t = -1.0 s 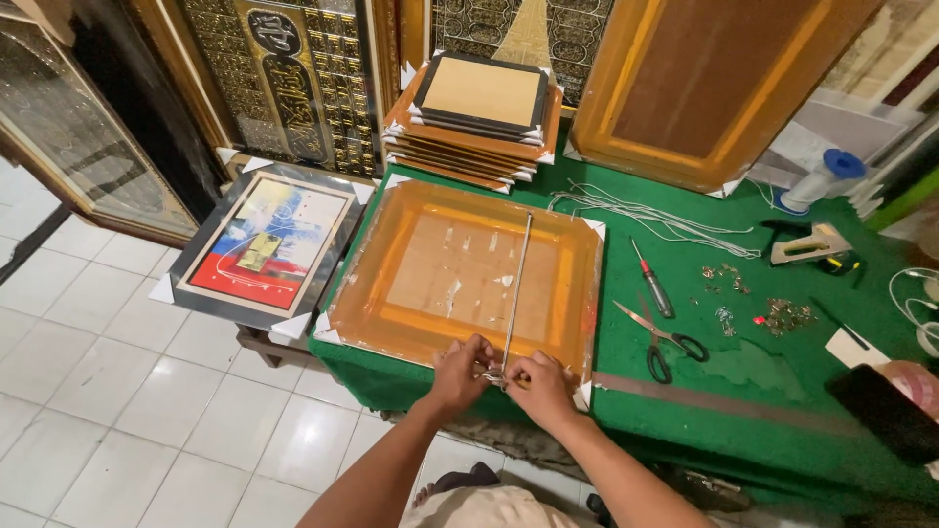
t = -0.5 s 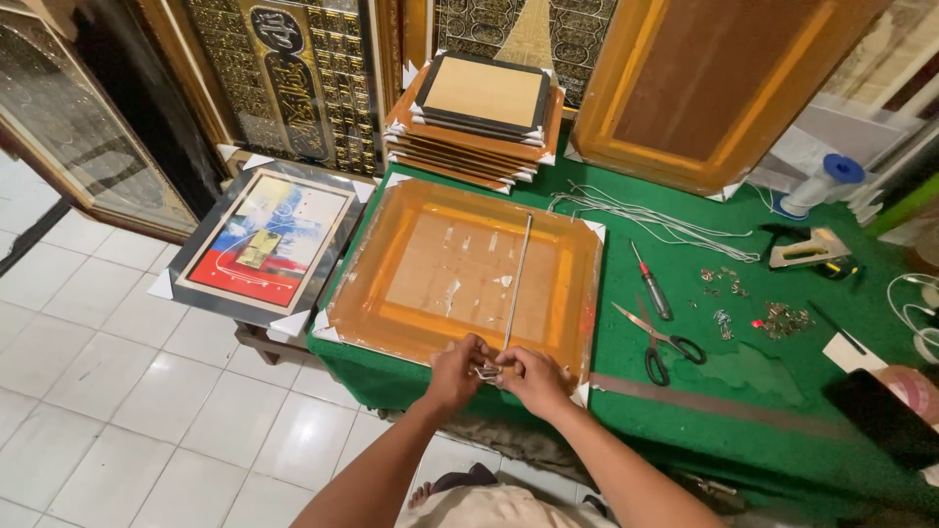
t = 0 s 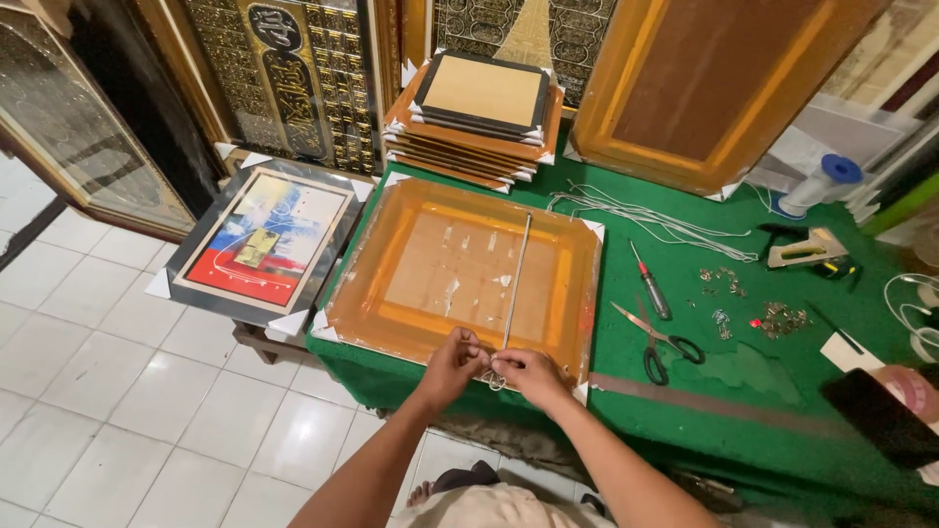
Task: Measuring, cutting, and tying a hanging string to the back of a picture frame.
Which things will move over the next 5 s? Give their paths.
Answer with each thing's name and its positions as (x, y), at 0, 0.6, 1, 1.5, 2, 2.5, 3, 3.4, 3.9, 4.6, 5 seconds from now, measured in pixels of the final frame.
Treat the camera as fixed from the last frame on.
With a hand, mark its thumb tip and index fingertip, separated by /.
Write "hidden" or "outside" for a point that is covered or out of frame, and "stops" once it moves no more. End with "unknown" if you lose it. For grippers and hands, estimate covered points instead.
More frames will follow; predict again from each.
left hand: (488, 362)/(480, 344) (482, 359)/(481, 351) (487, 398)/(483, 379) (495, 392)/(496, 381) (495, 360)/(493, 363) (497, 357)/(503, 356) (499, 368)/(499, 367) (492, 337)/(491, 341) (487, 352)/(497, 343) (477, 338)/(481, 344) (472, 344)/(476, 352)
right hand: (495, 366)/(493, 357) (494, 363)/(493, 353) (484, 367)/(487, 360) (487, 357)/(493, 351) (507, 361)/(505, 352) (504, 363)/(505, 373) (507, 355)/(505, 355) (493, 362)/(491, 350) (492, 355)/(489, 358) (506, 369)/(500, 360) (502, 367)/(515, 367)

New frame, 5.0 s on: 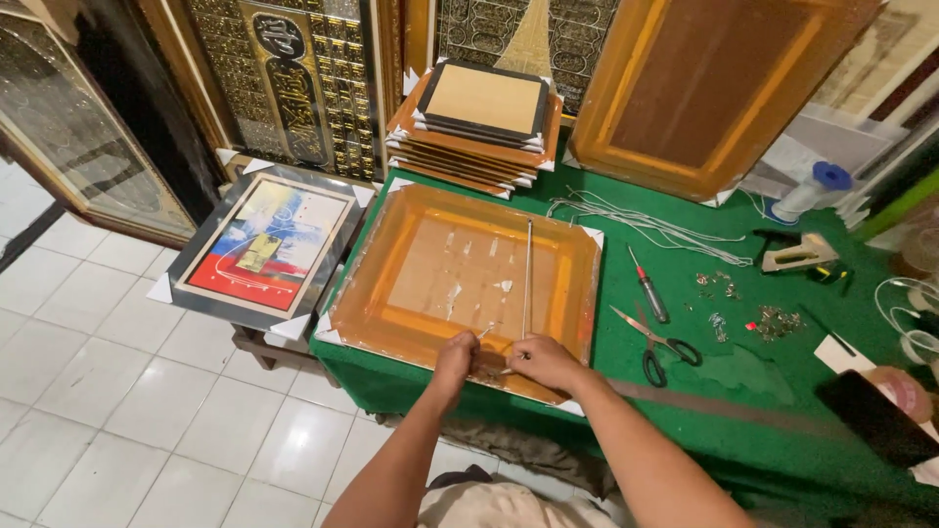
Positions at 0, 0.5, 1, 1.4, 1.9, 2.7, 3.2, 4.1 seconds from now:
white hanging string: (527, 308) (519, 305) (509, 297) stops
left hand: (476, 342)/(480, 350) (502, 344)/(506, 339) (507, 339)/(501, 338) (504, 336)/(499, 335) (511, 338)/(506, 343) (507, 333)/(505, 339) (507, 330)/(505, 337) (496, 332)/(500, 337)
right hand: (506, 364)/(519, 364) (523, 324)/(512, 317) (511, 341)/(515, 327) (498, 354)/(496, 337) (499, 370)/(501, 360) (516, 360)/(512, 334) (519, 340)/(520, 349) (524, 362)/(527, 377)

